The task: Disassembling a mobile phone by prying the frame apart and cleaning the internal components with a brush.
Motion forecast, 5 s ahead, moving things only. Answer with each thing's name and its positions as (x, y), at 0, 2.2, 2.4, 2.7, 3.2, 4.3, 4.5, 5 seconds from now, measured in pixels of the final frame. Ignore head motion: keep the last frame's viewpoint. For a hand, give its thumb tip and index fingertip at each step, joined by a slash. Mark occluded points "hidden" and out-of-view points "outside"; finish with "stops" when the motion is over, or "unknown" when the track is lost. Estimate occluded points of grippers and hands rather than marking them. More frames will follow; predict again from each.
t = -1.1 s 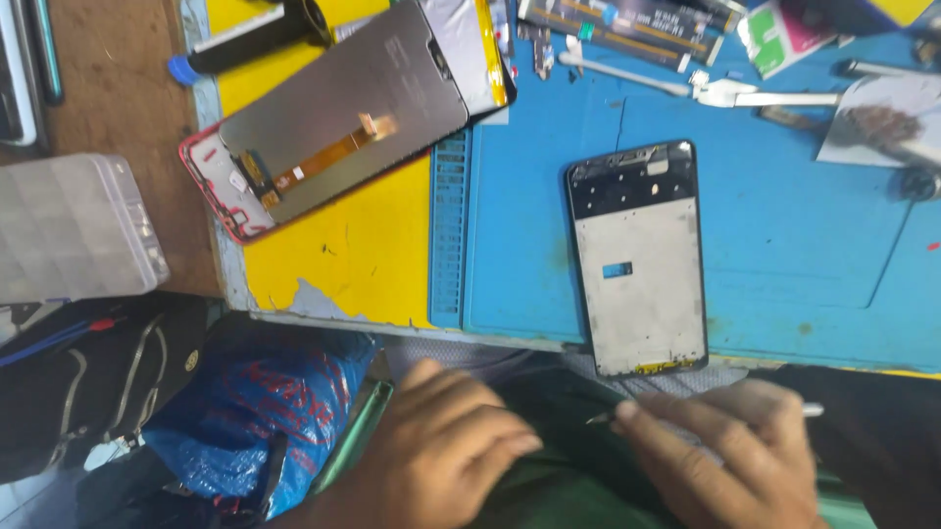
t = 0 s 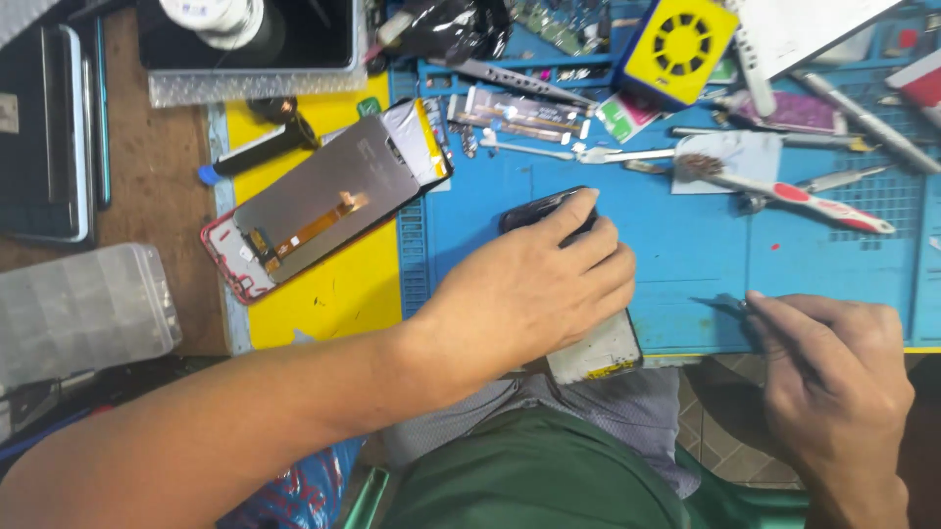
black and grey phone midframe: (573, 294) (618, 288) (618, 288) (618, 288) (618, 288) (607, 258) (606, 251) (615, 258)
slim silver craft knife: (794, 335) (552, 474) (550, 454) (545, 441) hidden (629, 296) (610, 281) (614, 260)
left hand: (580, 289)/(614, 272) (501, 440)/(494, 386) (524, 425)/(519, 413) (519, 407)/(510, 407) (479, 305)/(509, 300) (498, 265)/(531, 259) (518, 297)/(516, 229) (538, 346)/(525, 207)
right hand: (761, 311)/(759, 300) (551, 483)/(537, 458) (566, 468)/(546, 439) (576, 451)/(553, 428) (608, 361)/(586, 333) (581, 321)/(571, 309) (585, 286)/(575, 281) (579, 260)/(553, 262)

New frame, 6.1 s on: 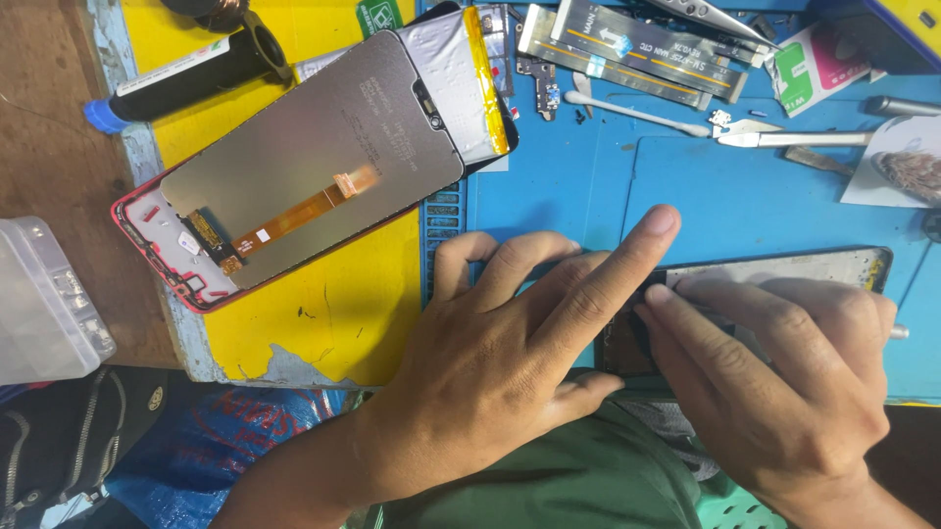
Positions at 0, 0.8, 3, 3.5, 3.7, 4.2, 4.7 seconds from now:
black and grey phone midframe: (743, 298) (746, 304) (735, 321) (735, 321) (735, 321) (735, 321) (794, 331)
slim silver craft knife: (759, 316) (765, 305) (722, 328) (732, 321) (728, 332) outside outside
right hand: (667, 290)/(654, 295) (664, 276)/(652, 282) (668, 287)/(675, 294) (669, 268)/(682, 279) (670, 289)/(676, 293) outside outside

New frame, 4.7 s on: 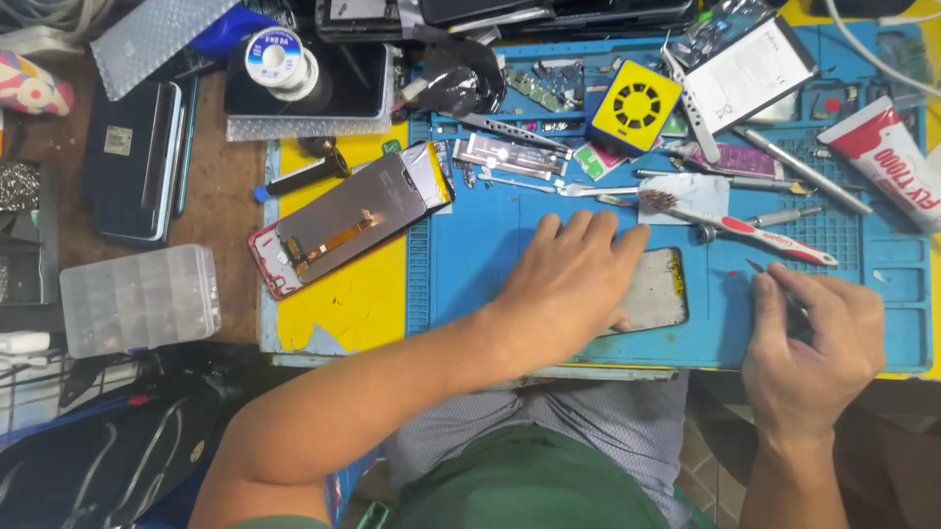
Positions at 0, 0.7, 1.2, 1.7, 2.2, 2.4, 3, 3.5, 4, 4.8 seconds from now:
black and grey phone midframe: (629, 297) (562, 288) (553, 284) stops
slim silver craft knife: (798, 301) (660, 354) (611, 338) (601, 330) (609, 350) (610, 351) (607, 351) (604, 343) (601, 333) (595, 311)
left hand: (622, 329)/(628, 247) (545, 279)/(548, 259) (516, 378)/(533, 296) (530, 374)/(539, 287) (539, 371)/(539, 292) (541, 366)/(538, 293) (538, 366)/(538, 291) (537, 369)/(538, 290) (538, 358)/(537, 286) (527, 366)/(541, 270)
right hand: (767, 271)/(779, 268) (630, 372)/(607, 355) (566, 370)/(555, 349) (555, 360)/(550, 350) (556, 358)/(549, 357) (556, 356)/(549, 351) (554, 359)/(547, 352) (553, 348)/(545, 344) (552, 338)/(544, 335) (545, 313)/(540, 314)

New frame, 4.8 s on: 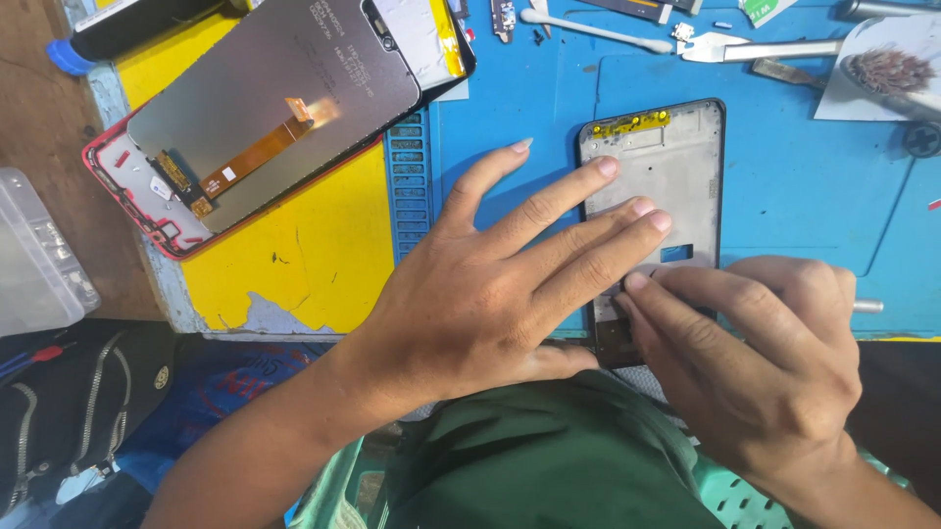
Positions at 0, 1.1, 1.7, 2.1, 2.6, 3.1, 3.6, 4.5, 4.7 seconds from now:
black and grey phone midframe: (654, 240) (655, 225) (652, 217) (648, 224) (651, 226) (650, 231) (650, 231) (663, 251) (693, 245)
slim silver craft knife: (743, 298) (751, 262) (755, 209) (756, 179) (759, 179) (755, 148) (758, 124) (804, 130) outside
left hand: (592, 348)/(658, 228) (611, 360)/(626, 329) (620, 345)/(630, 315) (612, 340)/(630, 317) (608, 343)/(636, 319) (614, 339)/(634, 318) (619, 333)/(634, 317) (675, 396)/(654, 331) (670, 297)/(685, 293)
right hand: (642, 289)/(633, 289) (643, 260)/(636, 256) (648, 210)/(637, 211) (635, 185)/(636, 181) (643, 185)/(640, 180) (639, 162)/(636, 152) (641, 133)/(640, 128) (644, 126)/(651, 108) (821, 116)/(845, 121)

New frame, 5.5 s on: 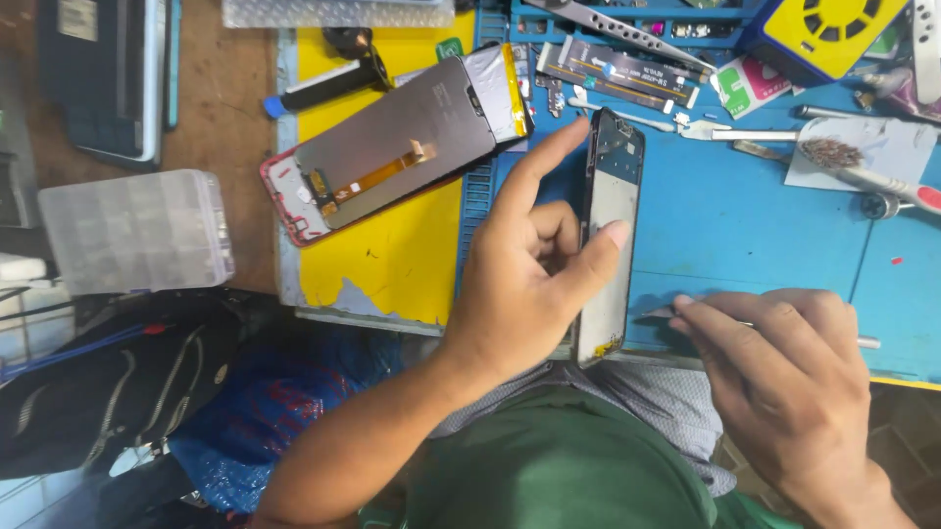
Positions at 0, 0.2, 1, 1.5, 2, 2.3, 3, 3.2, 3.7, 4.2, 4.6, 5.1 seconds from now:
black and grey phone midframe: (612, 235) (627, 241) (635, 241) (634, 239) (631, 239) (629, 243) (623, 286) stops
slim silver craft knife: (757, 328) (761, 337) (756, 315) (757, 301) (755, 283) (758, 266) (749, 282) (753, 255) (767, 206) (773, 249) (757, 219) (757, 216)
left hand: (618, 233)/(582, 127) (650, 253)/(609, 144) (661, 259)/(614, 153) (661, 261)/(613, 151) (656, 261)/(607, 155) (641, 261)/(607, 162) (640, 312)/(608, 209) (639, 311)/(606, 207) (637, 319)/(603, 215) (639, 322)/(605, 217) (635, 310)/(605, 214) (644, 323)/(610, 218)
right hand: (685, 315)/(681, 301) (674, 328)/(677, 321) (661, 298)/(661, 296) (662, 286)/(663, 292) (660, 277)/(663, 268) (657, 254)/(662, 250) (656, 275)/(658, 267) (661, 246)/(663, 238) (670, 190)/(666, 189) (709, 248)/(685, 227) (671, 208)/(679, 194) (677, 207)/(677, 198)

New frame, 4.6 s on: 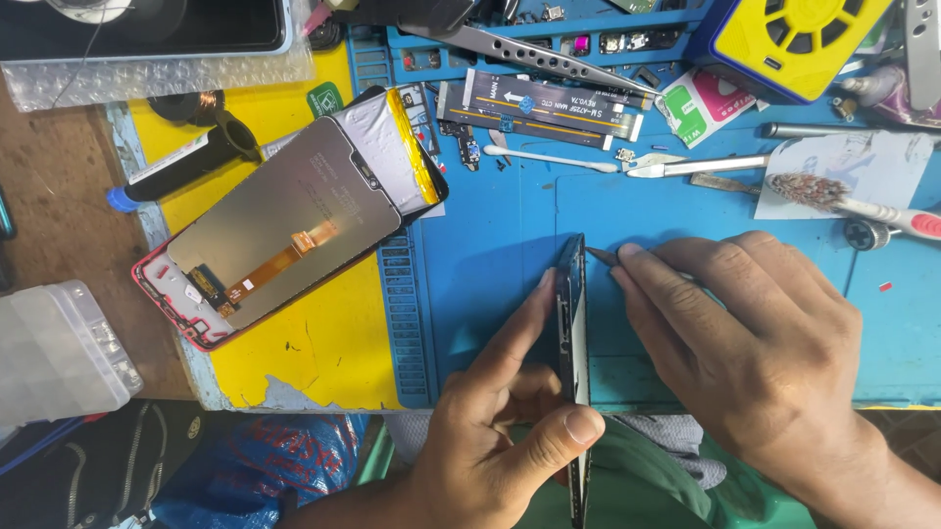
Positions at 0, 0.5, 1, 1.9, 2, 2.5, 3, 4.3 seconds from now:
slim silver craft knife: (723, 285) (723, 280) (725, 272) (735, 277) (735, 275) (742, 287) (726, 287) (716, 473)
left hand: (588, 416)/(547, 276) (600, 430)/(554, 278) (608, 433)/(562, 278) (616, 438)/(564, 282) (619, 438)/(566, 280) (612, 432)/(558, 279) (599, 426)/(554, 279) (589, 418)/(538, 282)
right hand: (622, 269)/(628, 253) (628, 267)/(627, 255) (624, 268)/(620, 253) (626, 273)/(619, 257) (624, 265)/(620, 253) (634, 281)/(631, 271) (625, 278)/(626, 264) (624, 441)/(624, 441)

